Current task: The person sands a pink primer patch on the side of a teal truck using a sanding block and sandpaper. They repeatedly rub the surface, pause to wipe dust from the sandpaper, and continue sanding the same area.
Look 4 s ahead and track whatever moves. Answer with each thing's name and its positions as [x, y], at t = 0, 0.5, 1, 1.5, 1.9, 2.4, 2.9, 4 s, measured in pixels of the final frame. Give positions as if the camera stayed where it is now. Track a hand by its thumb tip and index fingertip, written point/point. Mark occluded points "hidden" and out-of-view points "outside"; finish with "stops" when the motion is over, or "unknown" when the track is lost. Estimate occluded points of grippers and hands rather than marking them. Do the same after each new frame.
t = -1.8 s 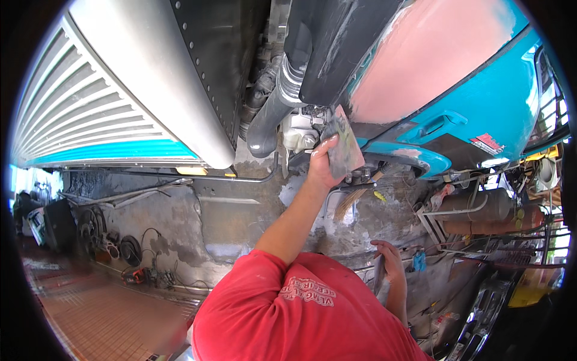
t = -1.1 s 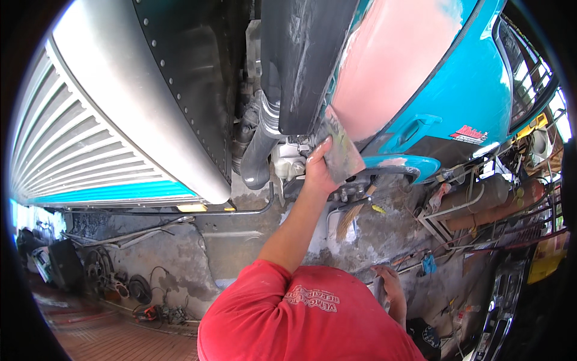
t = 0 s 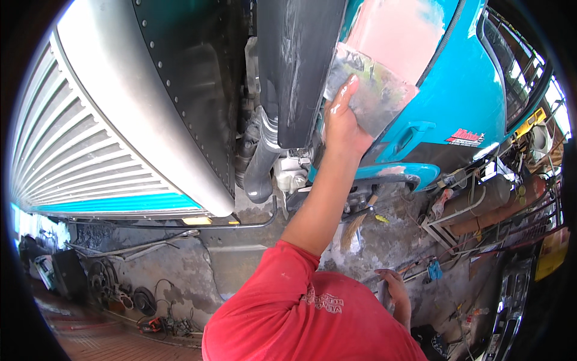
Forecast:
metal putty spreader with pink filler stains: [371, 90] [373, 78] [385, 55] [421, 43] [396, 153] [367, 188] [414, 264] [418, 302]
gray metal putty spreader: [384, 294] [383, 295] [382, 299] [380, 298] [371, 312] [354, 330] [355, 347] [415, 335]
left hand: [349, 84]/[356, 72] [355, 62]/[359, 52] [361, 44]/[366, 34] [398, 31]/[403, 20] [382, 140]/[374, 120] [375, 181]/[373, 172] [424, 259]/[423, 252] [424, 297]/[422, 296]
right hand: [384, 275]/[377, 273] [383, 275]/[376, 273] [381, 278]/[375, 276] [380, 277]/[374, 275] [376, 298]/[371, 289] [378, 312]/[365, 312] [371, 346]/[369, 340] [427, 335]/[424, 331]

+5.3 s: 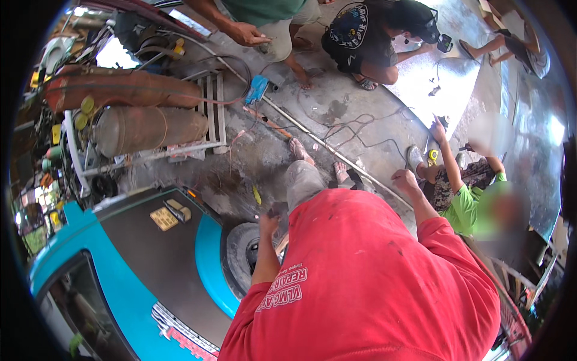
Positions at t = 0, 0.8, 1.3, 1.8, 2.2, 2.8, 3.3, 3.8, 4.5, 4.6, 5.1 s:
metal putty spreader with pink filler stains: [276, 211] [245, 165] [251, 159] [287, 146] [292, 150] [287, 162] [293, 168] [285, 167] [243, 155] [239, 148] [216, 78]
gray metal putty spreader: [279, 211] [249, 164] [252, 159] [288, 148] [294, 152] [290, 163] [296, 169] [288, 166] [246, 151] [242, 143] [218, 75]
left hand: [281, 214]/[277, 210] [246, 164]/[244, 163] [252, 167]/[249, 162] [284, 153]/[279, 148] [290, 155]/[286, 149] [289, 165]/[285, 160] [295, 171]/[288, 167] [285, 171]/[276, 168] [242, 154]/[241, 150] [238, 146]/[237, 141] [223, 75]/[221, 78]
right hand: [395, 182]/[394, 178] [367, 161]/[364, 160] [360, 177]/[361, 170] [384, 202]/[381, 201] [387, 217]/[384, 218] [395, 209]/[392, 211] [394, 212]/[392, 216] [392, 203]/[394, 211] [345, 122]/[347, 125] [322, 111]/[322, 112] [211, 72]/[215, 74]

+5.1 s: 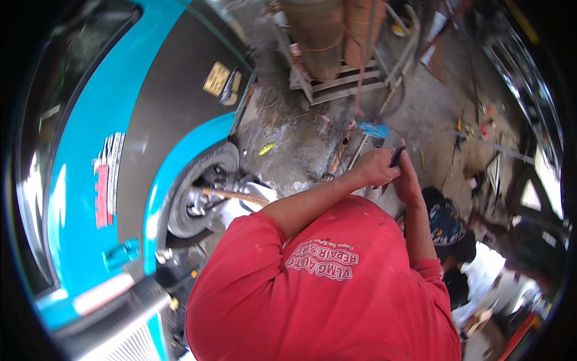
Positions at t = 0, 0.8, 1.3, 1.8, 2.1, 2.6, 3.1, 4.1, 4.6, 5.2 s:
metal putty spreader with pink filler stains: [396, 157] [407, 75] [312, 62] [345, 85] [278, 90] [275, 136] [371, 178] [396, 172] [396, 153] [343, 181]
gray metal putty spreader: [398, 156] [420, 88] [364, 100] [372, 82] [347, 133] [351, 152] [374, 181] [399, 173] [400, 151] [346, 178]
left hand: [399, 170]/[396, 160] [404, 104]/[403, 85] [324, 73]/[311, 69] [376, 120]/[363, 108] [285, 87]/[271, 81] [269, 134]/[266, 130] [376, 174]/[374, 169] [393, 178]/[390, 176] [392, 163]/[388, 159] [349, 193]/[346, 194]
right hand: [404, 151]/[398, 140] [431, 73]/[396, 57] [364, 93]/[353, 74] [364, 34]/[328, 37] [345, 113]/[339, 104] [357, 128]/[352, 137] [381, 173]/[377, 172] [404, 174]/[402, 170] [404, 157]/[404, 159] [353, 172]/[349, 174]

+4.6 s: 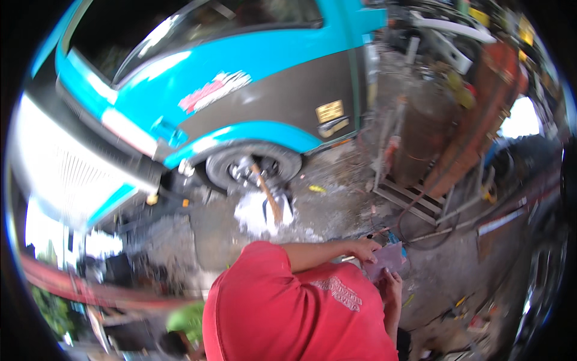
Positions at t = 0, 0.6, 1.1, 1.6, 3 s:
metal putty spreader with pink filler stains: [384, 260] [334, 243] [292, 205] [351, 247] hidden
gray metal putty spreader: [388, 261] [338, 243] [293, 206] [352, 249] hidden
left hand: [375, 263]/[375, 258] [330, 253]/[327, 253] [288, 212]/[288, 211] [344, 245]/[344, 244] [390, 239]/[403, 238]
right hand: [387, 268]/[385, 268] [346, 244]/[343, 244] [343, 249]/[343, 252] [357, 267]/[358, 267] [266, 242]/[262, 239]

